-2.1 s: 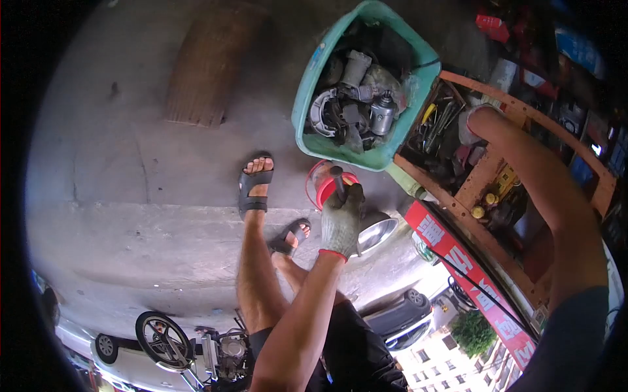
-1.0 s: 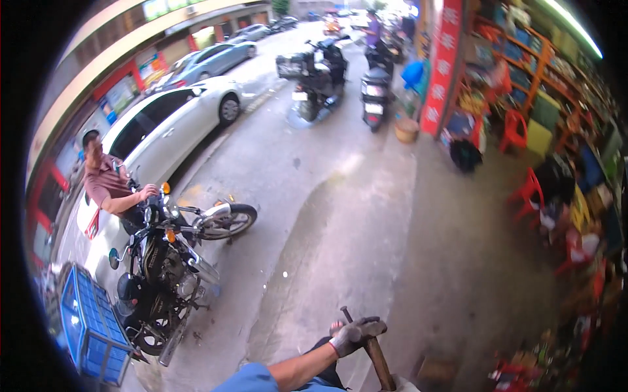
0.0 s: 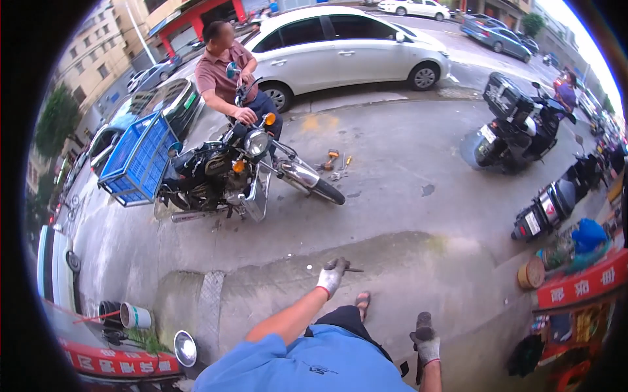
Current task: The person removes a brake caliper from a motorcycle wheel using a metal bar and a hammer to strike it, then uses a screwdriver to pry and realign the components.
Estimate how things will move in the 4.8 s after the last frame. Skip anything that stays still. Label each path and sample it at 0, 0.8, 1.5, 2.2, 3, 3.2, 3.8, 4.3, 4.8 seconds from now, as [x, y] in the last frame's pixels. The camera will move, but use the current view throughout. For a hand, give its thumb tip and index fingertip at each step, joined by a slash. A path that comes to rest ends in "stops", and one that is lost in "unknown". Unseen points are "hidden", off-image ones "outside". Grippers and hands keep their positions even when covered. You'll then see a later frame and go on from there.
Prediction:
wooden-handled hammer: [423, 338] [454, 189] [368, 116] [343, 130] [338, 172] [337, 171] [339, 165] stops
short steel punch rod: [346, 269] [386, 183] [352, 163] [329, 151] hidden hidden [316, 174] stops
left hand: [343, 259]/[348, 264] [380, 177]/[383, 181] [367, 129]/[366, 130] [328, 151]/[328, 152] [316, 174]/[314, 175] [319, 172]/[313, 175] [314, 172]/[313, 175] [311, 170]/[310, 173] [309, 169]/[308, 171]
right hand: [411, 334]/[418, 333] [447, 192]/[449, 191] [365, 123]/[366, 124] [340, 135]/[340, 136] [343, 176]/[336, 178] [339, 176]/[332, 177] [301, 175]/[290, 169] [307, 160]/[300, 163] [307, 162]/[300, 163]

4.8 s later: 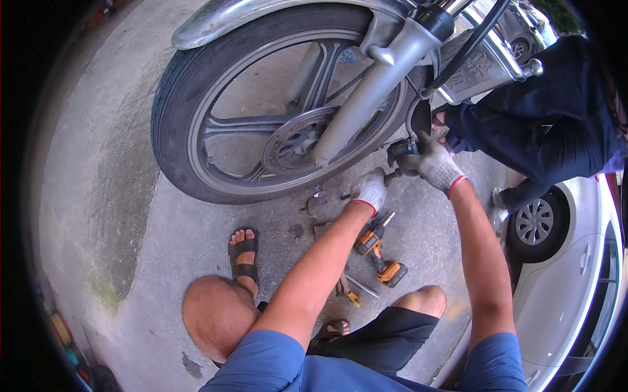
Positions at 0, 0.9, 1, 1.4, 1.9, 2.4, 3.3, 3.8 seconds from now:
short steel punch rod: [374, 184] [354, 194] [352, 193] [319, 210] [294, 224] [306, 214] [258, 286] hidden
black brake caliper: [406, 154] [424, 158] [426, 158] [420, 166] [420, 167] [402, 168] hidden hidden
left hand: [386, 181]/[381, 177] [365, 193]/[359, 186] [362, 192]/[354, 184] [330, 206]/[316, 201] [299, 219]/[292, 216] [309, 216]/[307, 215] [190, 302]/[195, 292] [90, 310]/[98, 314]
right hand: [401, 161]/[411, 145] [409, 161]/[427, 136] [410, 161]/[429, 136] [405, 158]/[407, 142] [405, 155]/[409, 150] [398, 162]/[401, 154] [357, 229]/[357, 220] unknown

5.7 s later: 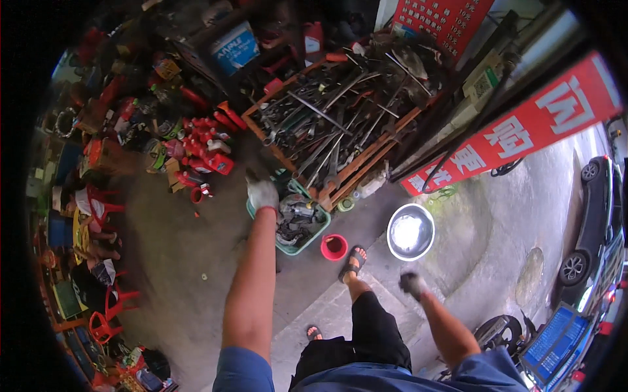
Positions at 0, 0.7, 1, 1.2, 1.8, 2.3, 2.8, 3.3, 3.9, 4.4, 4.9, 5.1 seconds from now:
long metal pry bar with bent tip: hidden hidden hidden hidden hidden [410, 163] [397, 284] [348, 376] outside outside outside outside
left hand: [263, 172]/[257, 168] [255, 173]/[255, 170] [255, 180]/[252, 176] [255, 182]/[253, 179] [269, 169]/[266, 166] [257, 167]/[252, 161] [266, 168]/[260, 163] [364, 351]/[360, 356] outside outside outside outside
right hand: [403, 288]/[405, 288] [440, 98]/[441, 100] [449, 98]/[450, 100] [453, 92]/[453, 94] [435, 155]/[433, 154] [408, 166]/[409, 167] [383, 327]/[381, 326] outside outside outside outside outside

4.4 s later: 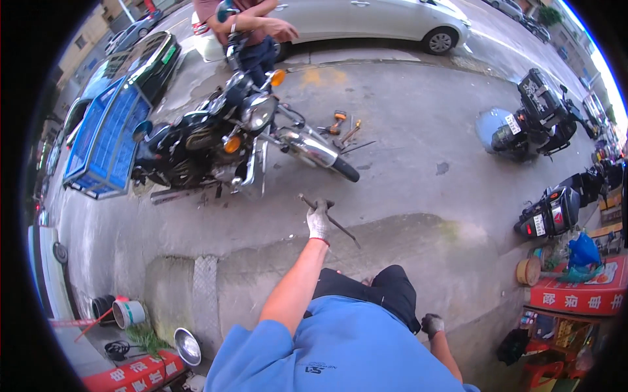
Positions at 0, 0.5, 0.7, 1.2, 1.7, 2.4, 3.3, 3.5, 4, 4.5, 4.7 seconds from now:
long metal pry bar with bent tip: [331, 220] [357, 160] [360, 146] [336, 157] [338, 126] [349, 136] [360, 141] [358, 138] [355, 129] [339, 125] [344, 128]
loose white work glove with red cuff: hidden hidden hidden hidden hidden hidden [344, 142] [344, 142] [338, 125] [329, 103] [339, 114]
left hand: [321, 198]/[327, 202] [351, 149]/[355, 153] [349, 139]/[353, 143] [335, 155]/[337, 156] [338, 124]/[336, 128] [350, 137]/[348, 140] [363, 144]/[362, 146] [360, 139]/[358, 142] [353, 129]/[353, 133] [336, 124]/[332, 125] [334, 124]/[330, 124]
right hand: [423, 316]/[421, 315] [455, 249]/[453, 250] [470, 192]/[468, 193] [437, 118]/[436, 121] [404, 87]/[403, 89] [380, 96]/[380, 98] [351, 141]/[346, 139] [348, 144]/[343, 142] [344, 151]/[341, 153] [327, 105]/[323, 106] [335, 113]/[332, 114]

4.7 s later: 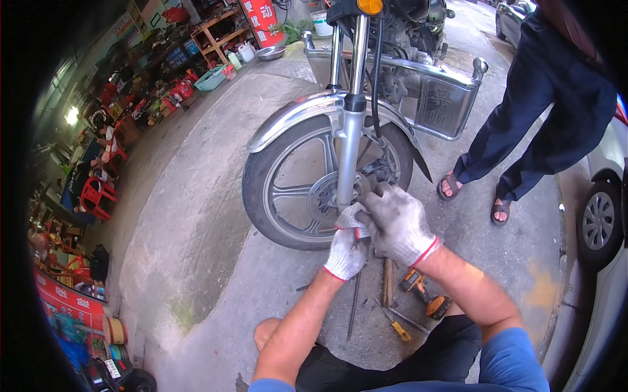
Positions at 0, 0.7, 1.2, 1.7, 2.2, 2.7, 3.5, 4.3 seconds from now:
long metal pry bar with bent tip: [343, 245] [346, 255] [350, 253] [334, 239] [318, 237] [314, 231] [338, 210] [310, 296]
loose white work glove with red cuff: [357, 221] [374, 224] [401, 219] [394, 252] [372, 310] stops
left hand: [368, 228]/[372, 215] [371, 238]/[376, 226] [373, 243]/[379, 235] [336, 211]/[344, 213] [303, 210]/[312, 216] [298, 207]/[308, 211] [339, 169]/[338, 165] [265, 244]/[268, 251]
right hand: [370, 213]/[369, 202] [391, 205]/[391, 196] [424, 204]/[409, 206] [407, 248]/[404, 244] [406, 190]/[405, 191] [391, 140]/[386, 144] [382, 149]/[377, 148] [381, 149]/[373, 152]

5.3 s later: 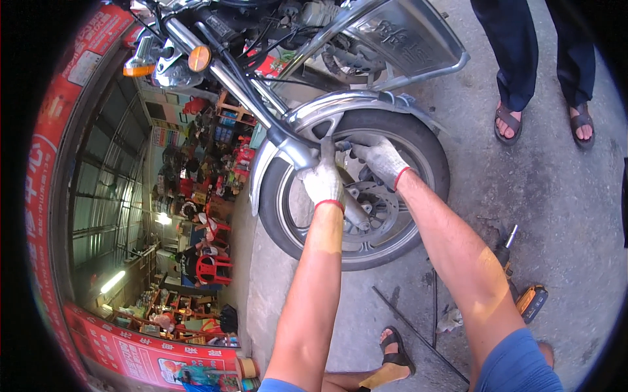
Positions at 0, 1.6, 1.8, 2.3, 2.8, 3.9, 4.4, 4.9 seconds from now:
long metal pry bar with bent tip: [422, 337] [422, 337] [422, 337] [422, 337] [422, 337] [422, 337] [415, 342] [402, 344]
black brake caliper: [367, 169] [351, 164] [351, 161] [355, 161] [356, 161] [424, 157] [423, 171] [428, 187]
left hand: [330, 140]/[313, 158] [338, 143]/[305, 168] [332, 146]/[305, 169] [339, 144]/[309, 167] [343, 144]/[314, 163] [328, 156]/[302, 169] [389, 282]/[380, 287] [384, 306]/[385, 308]
right hand: [354, 146]/[347, 143] [353, 147]/[349, 142] [351, 149]/[348, 144] [344, 146]/[347, 136] [355, 139]/[353, 141] [384, 116]/[383, 127] [419, 167]/[420, 148] [424, 167]/[426, 163]

